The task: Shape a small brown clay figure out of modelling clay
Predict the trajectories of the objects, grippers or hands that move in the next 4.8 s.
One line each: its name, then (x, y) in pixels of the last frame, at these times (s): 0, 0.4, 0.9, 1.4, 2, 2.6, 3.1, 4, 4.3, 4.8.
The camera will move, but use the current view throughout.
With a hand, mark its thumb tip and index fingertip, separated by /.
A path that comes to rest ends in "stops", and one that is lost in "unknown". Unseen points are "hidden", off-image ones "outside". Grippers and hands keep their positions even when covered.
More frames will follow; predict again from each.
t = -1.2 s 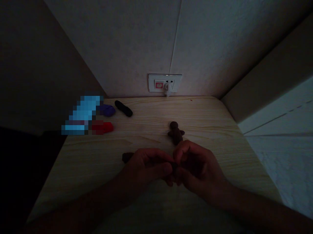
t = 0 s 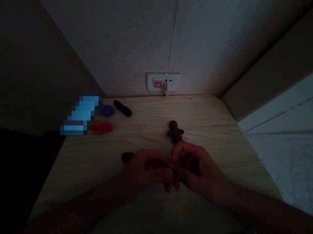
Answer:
left hand: (176, 174)/(176, 171) (177, 180)/(176, 177) (177, 181)/(175, 177) (177, 179)/(175, 177) (176, 177)/(174, 172) (176, 172)/(176, 169) (177, 175)/(177, 171) (178, 184)/(176, 180) (179, 182)/(176, 176) (177, 176)/(175, 172)

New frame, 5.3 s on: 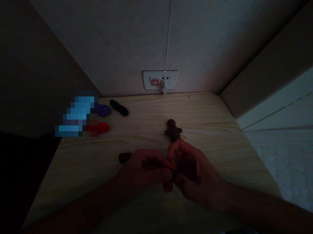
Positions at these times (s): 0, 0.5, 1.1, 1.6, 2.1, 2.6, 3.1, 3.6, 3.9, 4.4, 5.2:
small brown clay piece: (174, 173) (173, 170) (173, 166) (170, 162) (168, 159) (167, 159) (169, 160) (172, 160) (169, 166) (173, 191) (169, 173)
left hand: (175, 174)/(173, 171) (174, 169)/(170, 169) (174, 167)/(171, 165) (170, 161)/(167, 156) (166, 164)/(165, 157) (166, 164)/(165, 158) (164, 164)/(160, 154) (171, 169)/(168, 157) (166, 168)/(169, 166) (168, 195)/(173, 193) (165, 165)/(167, 171)
right hand: (168, 188)/(173, 165) (164, 185)/(172, 163) (170, 173)/(176, 161) (170, 170)/(173, 154) (168, 167)/(167, 156) (170, 165)/(168, 160) (172, 164)/(170, 158) (174, 166)/(173, 158) (170, 172)/(168, 169) (175, 195)/(167, 195) (175, 175)/(172, 175)

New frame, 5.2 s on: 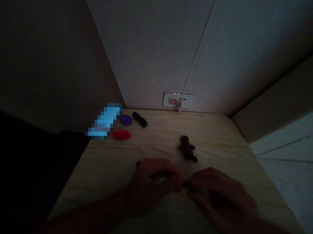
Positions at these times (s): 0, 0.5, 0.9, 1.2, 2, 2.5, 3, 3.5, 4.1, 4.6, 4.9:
brown clay figure: (187, 149) (187, 149) (187, 149) (187, 149) (188, 147) (181, 142) (169, 132) (169, 136) (174, 138) stops
small brown clay piece: (188, 186) (206, 149) (206, 137) (205, 129) (198, 130) (193, 123) (198, 143) (191, 147) stops
left hand: (183, 178)/(184, 184) (170, 156)/(174, 165) (168, 111)/(172, 121) (175, 100)/(178, 107) (173, 124)/(172, 125) (190, 141)/(185, 137) (171, 129)/(170, 127) (172, 132)/(173, 133) (177, 136)/(178, 135) (175, 133)/(179, 136) (175, 132)/(179, 139)
right hand: (192, 189)/(192, 187) (206, 153)/(211, 151) (205, 141)/(203, 135) (198, 138)/(204, 125) (187, 152)/(196, 128) (185, 152)/(194, 120) (196, 149)/(203, 141) (193, 154)/(195, 146) (191, 152)/(193, 146) stops

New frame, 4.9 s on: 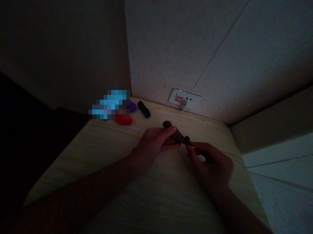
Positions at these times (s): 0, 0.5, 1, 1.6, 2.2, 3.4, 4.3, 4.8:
brown clay figure: (176, 133) (179, 132) (179, 135) (179, 142) (180, 143) (181, 141) stops
left hand: (177, 127)/(179, 134) (185, 143)/(170, 111) (185, 147)/(185, 122) (183, 151)/(189, 141) (184, 152)/(190, 141) (186, 149)/(190, 140) stops
right hand: (188, 149)/(190, 144) (189, 147)/(192, 144) (188, 148)/(191, 148) (190, 146)/(192, 147) (191, 147)/(192, 144) (192, 146)/(193, 144) (192, 147)/(192, 146) (194, 145)/(193, 144)

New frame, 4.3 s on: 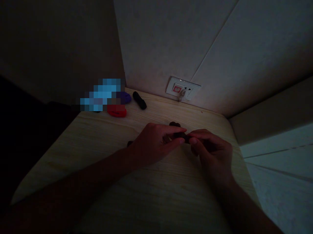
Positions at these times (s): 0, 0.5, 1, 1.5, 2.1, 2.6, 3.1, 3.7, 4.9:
brown clay figure: (179, 133) (179, 131) (179, 124) (181, 123) (183, 123) (180, 119) (183, 122) (183, 125) (180, 125)
left hand: (184, 141)/(187, 131) (183, 139)/(187, 130) (184, 137)/(189, 126) (185, 140)/(191, 127) (181, 141)/(196, 127) (183, 142)/(189, 122) (185, 145)/(189, 127) (185, 143)/(192, 132) (185, 142)/(189, 131)
right hand: (190, 139)/(190, 137) (191, 137)/(191, 135) (191, 139)/(190, 131) (189, 142)/(191, 134) (189, 149)/(199, 134) (189, 145)/(194, 147) (186, 146)/(191, 148) (188, 142)/(189, 153) (189, 146)/(194, 140)

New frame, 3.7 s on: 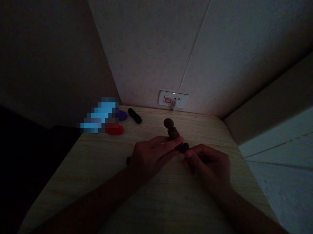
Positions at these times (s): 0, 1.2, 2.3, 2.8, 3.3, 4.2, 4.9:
right hand: (183, 150)/(186, 161) (185, 155)/(186, 149) stops

